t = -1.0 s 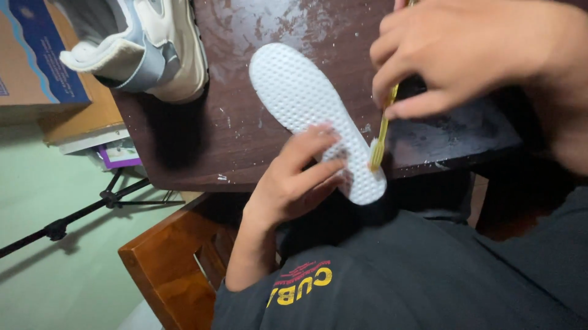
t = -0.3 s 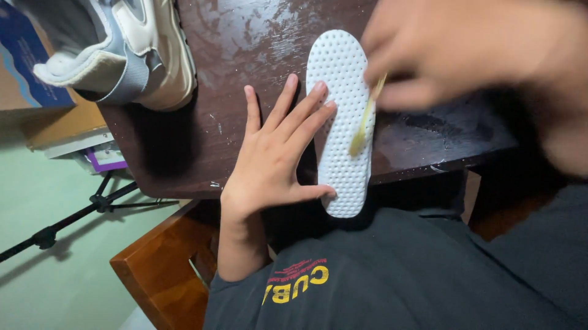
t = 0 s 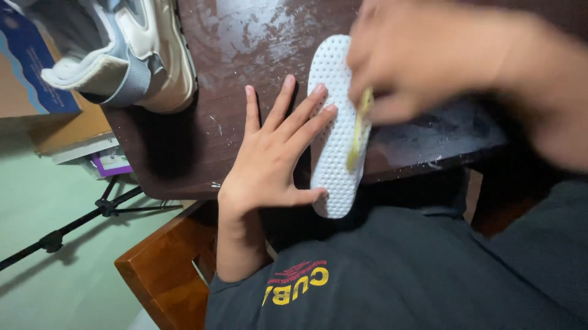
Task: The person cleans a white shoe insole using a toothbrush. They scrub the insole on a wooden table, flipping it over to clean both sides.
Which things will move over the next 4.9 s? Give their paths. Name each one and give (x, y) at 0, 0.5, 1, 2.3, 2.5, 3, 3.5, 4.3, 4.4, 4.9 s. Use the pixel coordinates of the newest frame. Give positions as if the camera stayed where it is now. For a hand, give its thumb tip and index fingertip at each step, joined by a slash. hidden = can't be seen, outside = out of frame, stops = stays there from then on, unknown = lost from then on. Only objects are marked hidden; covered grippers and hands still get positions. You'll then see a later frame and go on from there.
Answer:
white shoe insole: (342, 126) (346, 129) (345, 139) (343, 114) (337, 115) (348, 115) (328, 141) (311, 126) (320, 120) (312, 95)
yellow toothbrush: (366, 101) (379, 64) (351, 120) (373, 41) (343, 104) (363, 40) (346, 82) (357, 33) (361, 28) (384, 24)
left hand: (336, 194)/(334, 107) (337, 196)/(338, 107) (337, 198)/(336, 113) (339, 198)/(324, 194) (354, 201)/(331, 187) (339, 195)/(330, 187) (301, 235)/(290, 211) (289, 200)/(271, 176) (323, 212)/(289, 173) (348, 178)/(298, 137)
right hand: (363, 118)/(363, 107) (378, 75)/(362, 69) (370, 132)/(347, 123) (369, 59)/(365, 44) (339, 127)/(342, 111) (358, 52)/(355, 37) (336, 95)/(341, 82) (359, 29)/(360, 17) (358, 27)/(360, 14) (417, 52)/(389, 13)

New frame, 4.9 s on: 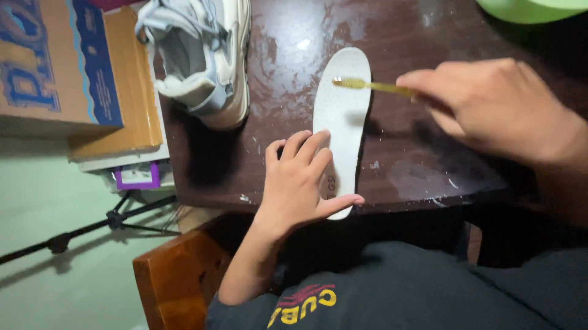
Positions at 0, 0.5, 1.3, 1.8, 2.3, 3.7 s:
white shoe insole: (341, 132) (352, 109) (354, 114) (352, 113) (351, 113) (354, 90)
yellow toothbrush: (400, 90) (415, 63) (394, 77) (418, 63) (390, 84) (402, 76)
left hand: (363, 200)/(325, 163) (358, 132)/(347, 90) (360, 134)/(351, 98) (355, 130)/(345, 107) (345, 131)/(328, 120) (328, 139)/(334, 145)
right hand: (423, 111)/(403, 83) (428, 71)/(412, 57) (405, 88)/(385, 75) (433, 69)/(417, 55) (405, 91)/(386, 80) (417, 82)/(406, 75)

